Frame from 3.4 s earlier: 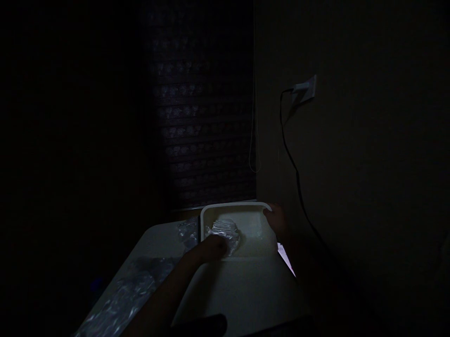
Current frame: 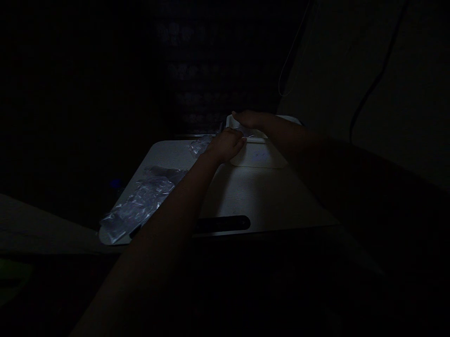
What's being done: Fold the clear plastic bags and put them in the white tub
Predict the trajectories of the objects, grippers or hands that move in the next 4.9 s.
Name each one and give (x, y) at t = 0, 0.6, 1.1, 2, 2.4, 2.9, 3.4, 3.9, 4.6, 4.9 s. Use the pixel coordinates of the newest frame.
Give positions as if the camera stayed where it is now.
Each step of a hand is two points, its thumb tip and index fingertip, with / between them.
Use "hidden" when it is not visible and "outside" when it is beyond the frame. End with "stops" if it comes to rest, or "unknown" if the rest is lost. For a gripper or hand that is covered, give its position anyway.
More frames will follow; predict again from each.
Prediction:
white plastic tub: (262, 145) (260, 146) (260, 145) (265, 142) (263, 139) (266, 137) stops
folded clear plastic bag: (239, 128) (237, 127) (235, 126) (250, 128) stops
clear plastic bag: hidden hidden hidden hidden (212, 160) (213, 160) (213, 161) (216, 166) (242, 175) (241, 177)
left hand: (245, 140)/(241, 142) (246, 140)/(243, 140) (245, 139)/(245, 136) (232, 146)/(233, 144) (210, 165)/(208, 165) (211, 175)/(209, 165) (214, 177)/(210, 177) (212, 172)/(209, 172) (238, 166)/(242, 159) (235, 164)/(235, 165)

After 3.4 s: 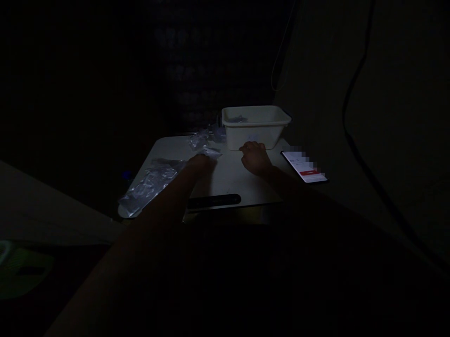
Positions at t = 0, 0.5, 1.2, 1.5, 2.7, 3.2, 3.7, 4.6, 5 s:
clear plastic bag: (210, 153) (213, 156) (235, 162) (234, 164) (237, 159) (231, 155) (225, 155) (231, 158) (240, 158)
left hand: (211, 166)/(208, 167) (209, 162)/(207, 162) (231, 153)/(234, 148) (228, 152)/(228, 154) (231, 152)/(230, 149) (221, 147)/(222, 153) unknown
right hand: (244, 157)/(239, 151) (242, 159)/(238, 156) (235, 153)/(234, 156) (237, 157)/(235, 160) (242, 153)/(238, 155) (242, 155)/(238, 155) (241, 154)/(241, 157) (243, 150)/(238, 157) (249, 153)/(251, 159)

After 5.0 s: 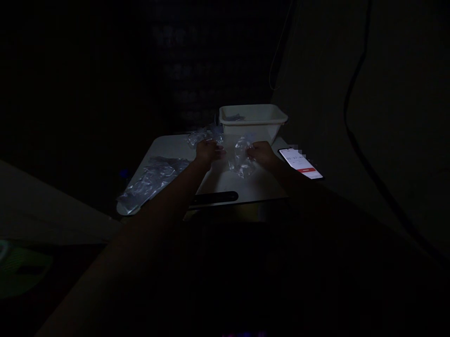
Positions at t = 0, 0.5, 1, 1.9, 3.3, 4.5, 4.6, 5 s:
clear plastic bag: (238, 156) (245, 159) (246, 170) (241, 168) (251, 169) (240, 171) (238, 171) (235, 172)
left hand: (216, 142)/(218, 143) (218, 148)/(217, 149) (227, 166)/(220, 172) (223, 166)/(218, 165) (264, 195)/(256, 182) (228, 169)/(221, 167) (223, 167)/(215, 167) (228, 165)/(228, 163)
right hand: (247, 152)/(249, 157) (263, 146)/(263, 149) (263, 146)/(260, 139) (256, 171)/(253, 162) (276, 154)/(273, 146) (249, 165)/(247, 161) (244, 167)/(243, 160) (245, 170)/(240, 164)

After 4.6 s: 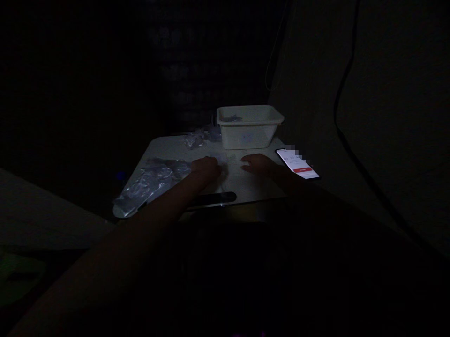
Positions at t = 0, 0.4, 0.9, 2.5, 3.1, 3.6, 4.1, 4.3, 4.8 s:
clear plastic bag: (236, 171) (233, 172) (233, 171) (249, 167) (248, 168) (252, 166) (251, 166) (250, 168) (248, 170)
left hand: (220, 168)/(213, 167) (225, 166)/(226, 164) (226, 151)/(227, 152) (250, 181)/(248, 169) (248, 176)/(245, 161) (257, 177)/(255, 166) (251, 172)/(246, 160) (240, 191)/(240, 165) (241, 202)/(247, 182)
right hand: (242, 168)/(241, 160) (243, 171)/(238, 165) (245, 169)/(239, 164) (266, 161)/(263, 156) (254, 152)/(251, 162) unknown

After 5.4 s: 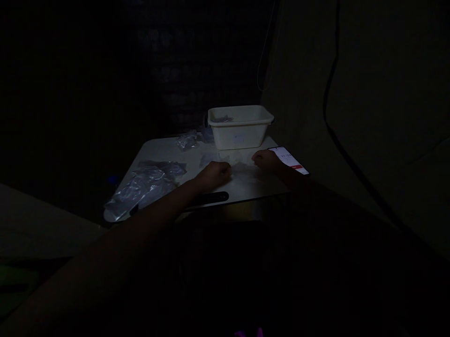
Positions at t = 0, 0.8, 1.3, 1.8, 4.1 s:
clear plastic bag: (243, 167) (238, 154) (239, 163) (239, 164) (243, 167)
left hand: (230, 174)/(230, 177) (224, 154)/(224, 156) (226, 167)/(224, 171) (226, 175)/(227, 174) (221, 176)/(227, 171)

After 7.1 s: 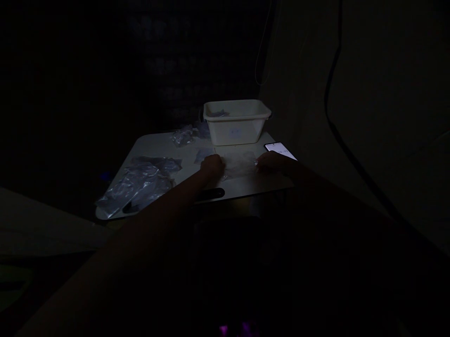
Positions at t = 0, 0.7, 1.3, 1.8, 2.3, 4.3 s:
clear plastic bag: (240, 164) (235, 164) (237, 162) (235, 145) (236, 171) (226, 170)
left hand: (223, 166)/(219, 166) (214, 163)/(214, 171) (225, 164)/(229, 160) (224, 157)/(223, 147) (217, 177)/(229, 172) (213, 161)/(213, 157)

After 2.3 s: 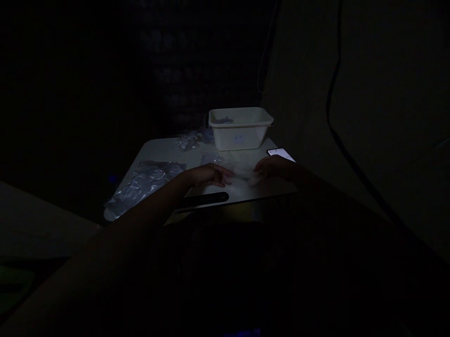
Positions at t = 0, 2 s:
clear plastic bag: (240, 175) (230, 175)
left hand: (222, 181)/(233, 176) (217, 165)/(217, 161)

